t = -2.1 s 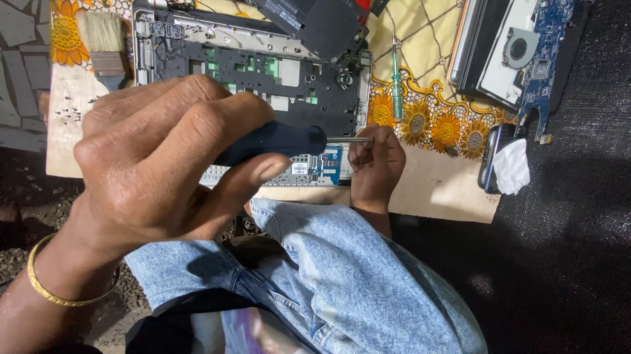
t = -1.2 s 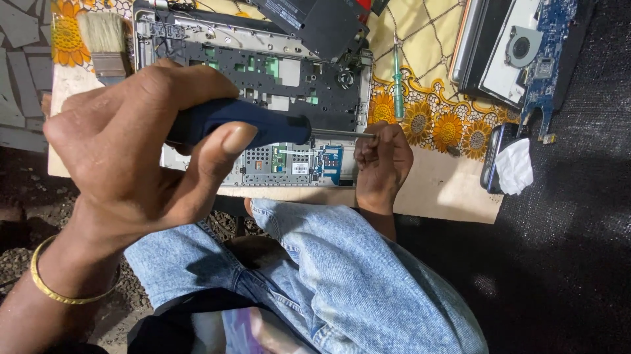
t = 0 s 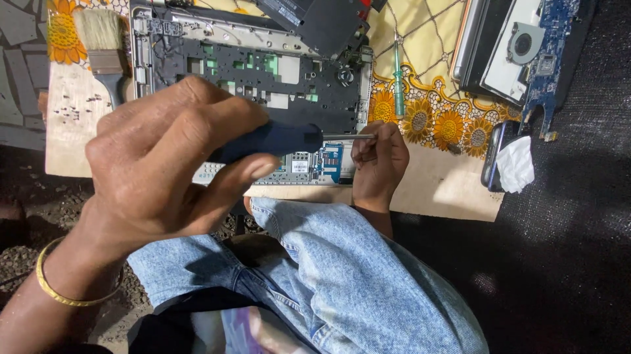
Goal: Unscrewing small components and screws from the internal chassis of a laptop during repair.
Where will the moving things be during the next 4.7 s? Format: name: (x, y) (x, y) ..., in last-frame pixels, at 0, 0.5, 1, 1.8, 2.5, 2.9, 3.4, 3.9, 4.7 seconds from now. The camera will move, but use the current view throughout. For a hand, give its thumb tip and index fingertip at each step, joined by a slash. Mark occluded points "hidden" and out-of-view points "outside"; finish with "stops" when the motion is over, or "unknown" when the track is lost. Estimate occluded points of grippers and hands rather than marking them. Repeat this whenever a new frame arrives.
dark blue-handled screwdriver: (281, 139) (273, 140) (298, 145) (315, 133) (317, 137) (319, 141) (322, 147) stops
left hand: (273, 158)/(253, 116) (267, 162)/(250, 113) (315, 149)/(286, 133) (333, 138)/(311, 116) (336, 155)/(348, 127) (329, 145)/(338, 130) (330, 138)/(317, 123) (334, 145)/(317, 122) (324, 139)/(315, 124)
right hand: (382, 128)/(372, 146) (396, 129)/(369, 137) (388, 136)/(381, 147) (389, 139)/(384, 146) (340, 143)/(337, 122) (338, 149)/(339, 130) (323, 150)/(322, 142) stops

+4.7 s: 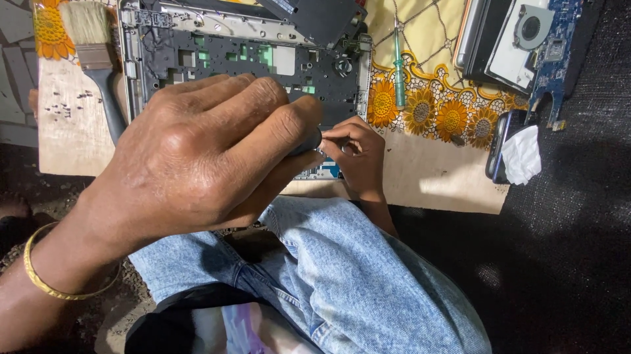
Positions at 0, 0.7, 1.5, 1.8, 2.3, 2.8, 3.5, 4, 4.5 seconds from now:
dark blue-handled screwdriver: (310, 141) (303, 140) (295, 138) (303, 139) (307, 135) (294, 126) (272, 111) (230, 114) (251, 139)
left hand: (314, 133)/(303, 117) (310, 134)/(295, 114) (307, 134)/(286, 115) (312, 133)/(301, 116) (322, 136)/(307, 112) (328, 136)/(322, 118) (279, 132)/(266, 79) (217, 121)/(189, 75) (256, 156)/(213, 93)
right hand: (322, 140)/(323, 137) (322, 140)/(323, 136) (316, 142)/(317, 132) (331, 140)/(333, 136) (334, 140)/(338, 135) (338, 133)/(341, 129) (328, 136)/(331, 131) (326, 134)/(333, 128) (329, 133)/(338, 132)

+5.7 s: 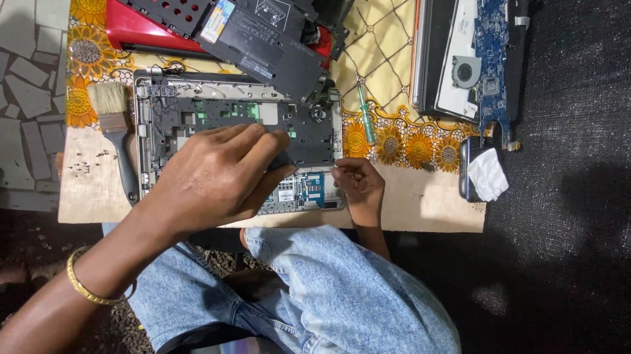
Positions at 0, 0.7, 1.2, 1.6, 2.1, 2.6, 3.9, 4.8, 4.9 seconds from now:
dark blue-handled screwdriver: (281, 160) (278, 159) (298, 157) (291, 160) (268, 153) (264, 153) (255, 152) (261, 157) (263, 159)
left hand: (289, 162)/(277, 155) (287, 162)/(274, 151) (302, 177)/(328, 153) (281, 160)/(300, 135) (264, 157)/(270, 125) (260, 159)/(264, 122) (249, 160)/(251, 123) (262, 163)/(263, 125) (262, 163)/(264, 128)
right hand: (334, 172)/(337, 164) (337, 170)/(340, 164) (310, 188)/(307, 143) (319, 174)/(316, 146) (304, 173)/(304, 166) (309, 174)/(310, 176) (303, 177)/(304, 178) stops

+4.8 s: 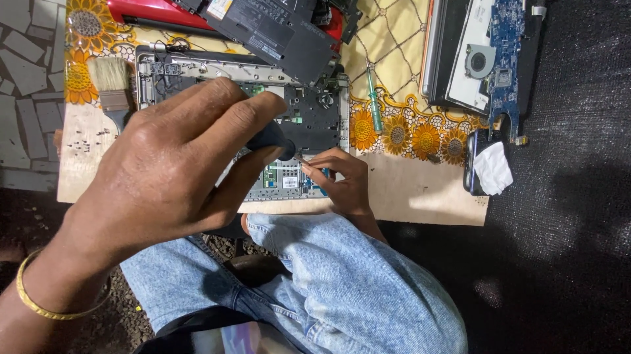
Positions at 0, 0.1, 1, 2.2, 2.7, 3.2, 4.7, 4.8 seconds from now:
dark blue-handled screwdriver: (273, 141) (275, 142) (285, 135) (283, 125) (288, 133) (295, 135) hidden hidden
left hand: (273, 146)/(277, 107) (273, 146)/(277, 109) (288, 138)/(293, 112) (286, 126)/(288, 103) (295, 137)/(298, 113) (290, 152)/(321, 126) (292, 152)/(308, 127) (293, 154)/(310, 123)
right hand: (305, 168)/(305, 168) (304, 168)/(305, 168) (325, 163)/(328, 159) (328, 161)/(328, 158) (328, 161)/(329, 159) (322, 161)/(319, 155) (305, 164)/(306, 158) (305, 163)/(305, 160)

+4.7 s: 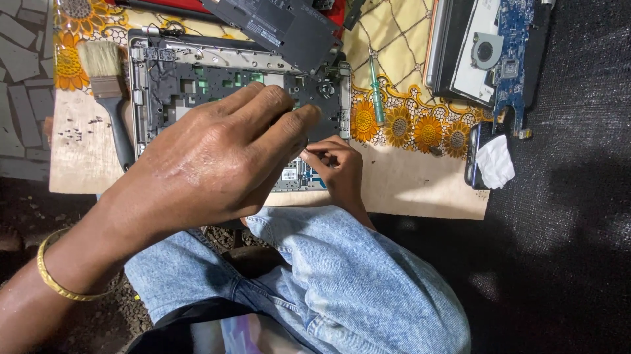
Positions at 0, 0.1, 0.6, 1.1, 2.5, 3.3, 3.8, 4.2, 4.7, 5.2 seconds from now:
left hand: (291, 143)/(309, 116) (293, 144)/(311, 112) (293, 143)/(312, 116) (298, 156)/(322, 124) (294, 151)/(319, 123) (286, 148)/(313, 123) (284, 147)/(316, 122) (284, 143)/(312, 120) (284, 143)/(311, 120) (291, 151)/(314, 125)
right hand: (304, 154)/(305, 149) (304, 153)/(305, 151) (305, 156)/(305, 152) (310, 156)/(311, 161) (316, 154)/(317, 150) stops

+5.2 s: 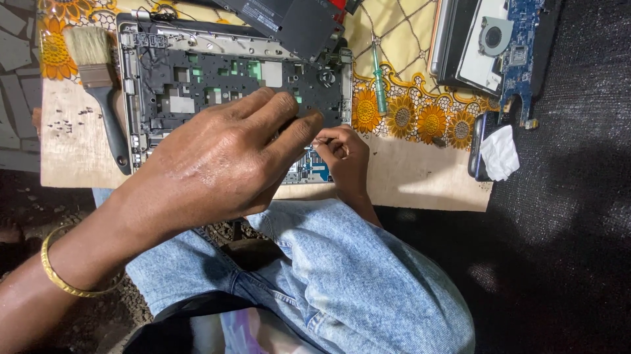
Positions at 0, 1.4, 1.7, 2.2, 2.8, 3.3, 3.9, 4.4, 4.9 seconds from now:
dark blue-handled screwdriver: hidden hidden hidden hidden (288, 134) (257, 112) (259, 112) (251, 110) (247, 109)
left hand: (289, 143)/(314, 116) (287, 146)/(318, 117) (292, 144)/(321, 120) (298, 149)/(323, 123) (277, 132)/(291, 108) (249, 115)/(257, 79) (251, 119)/(266, 81) (245, 118)/(255, 79) (242, 113)/(251, 79)
right hand: (315, 144)/(316, 140) (312, 145)/(317, 153) (314, 144)/(319, 155) (314, 145)/(322, 154) (304, 144)/(304, 141) (306, 143)/(304, 141) (307, 144)/(306, 140) (302, 145)/(302, 144) (306, 143)/(307, 144)

